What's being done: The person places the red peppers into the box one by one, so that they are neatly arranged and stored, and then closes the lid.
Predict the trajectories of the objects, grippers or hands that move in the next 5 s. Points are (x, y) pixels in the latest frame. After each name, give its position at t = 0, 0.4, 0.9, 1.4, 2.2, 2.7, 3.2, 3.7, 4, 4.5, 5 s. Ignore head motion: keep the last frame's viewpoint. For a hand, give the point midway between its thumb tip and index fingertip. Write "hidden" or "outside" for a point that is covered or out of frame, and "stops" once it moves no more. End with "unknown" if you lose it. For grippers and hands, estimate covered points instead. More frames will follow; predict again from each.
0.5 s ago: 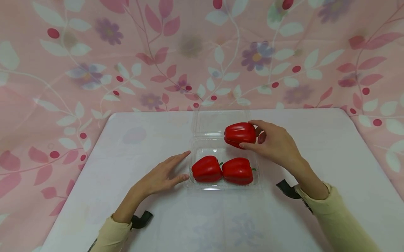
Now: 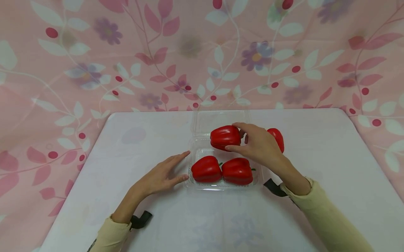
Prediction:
red bell pepper: (226, 138) (219, 139) (212, 142) (210, 145) (209, 149) stops
right hand: (229, 138) (222, 139) (215, 143) (214, 146) (211, 150) (210, 151) (215, 149) (220, 146) (225, 145) (236, 142) (246, 140)

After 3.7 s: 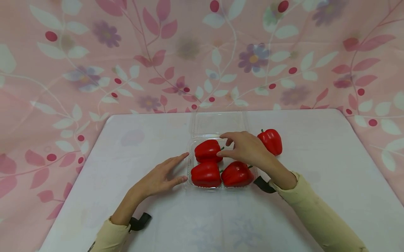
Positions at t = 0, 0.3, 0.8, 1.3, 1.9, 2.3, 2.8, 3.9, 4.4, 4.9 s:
right hand: (218, 147) (224, 146) (234, 143) (244, 141) (255, 141) (261, 140) (265, 139) (273, 137) (275, 143) (278, 145)

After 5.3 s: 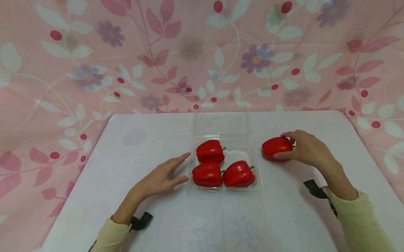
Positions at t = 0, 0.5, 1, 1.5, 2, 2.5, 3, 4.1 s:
red bell pepper: (277, 148) (278, 144) (275, 138) (264, 136) (252, 137) (243, 142) (238, 147) (237, 148)
right hand: (279, 148) (279, 145) (277, 138) (266, 136) (254, 137) (245, 141) (241, 147) (237, 148)

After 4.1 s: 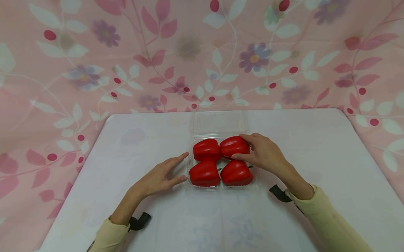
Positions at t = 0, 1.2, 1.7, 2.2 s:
left hand: (186, 167) (185, 167) (183, 150) (186, 135)
right hand: (236, 148) (236, 149) (248, 133) (248, 124)

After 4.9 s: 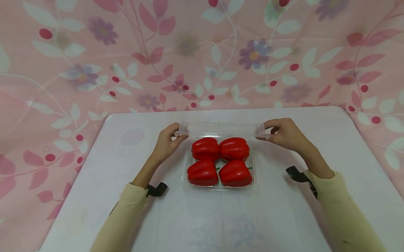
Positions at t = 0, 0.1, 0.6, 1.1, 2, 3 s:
left hand: (185, 134) (185, 135) (182, 143) (182, 162) (183, 175) (183, 174)
right hand: (258, 136) (259, 138) (259, 149) (258, 156) (256, 171) (255, 170)

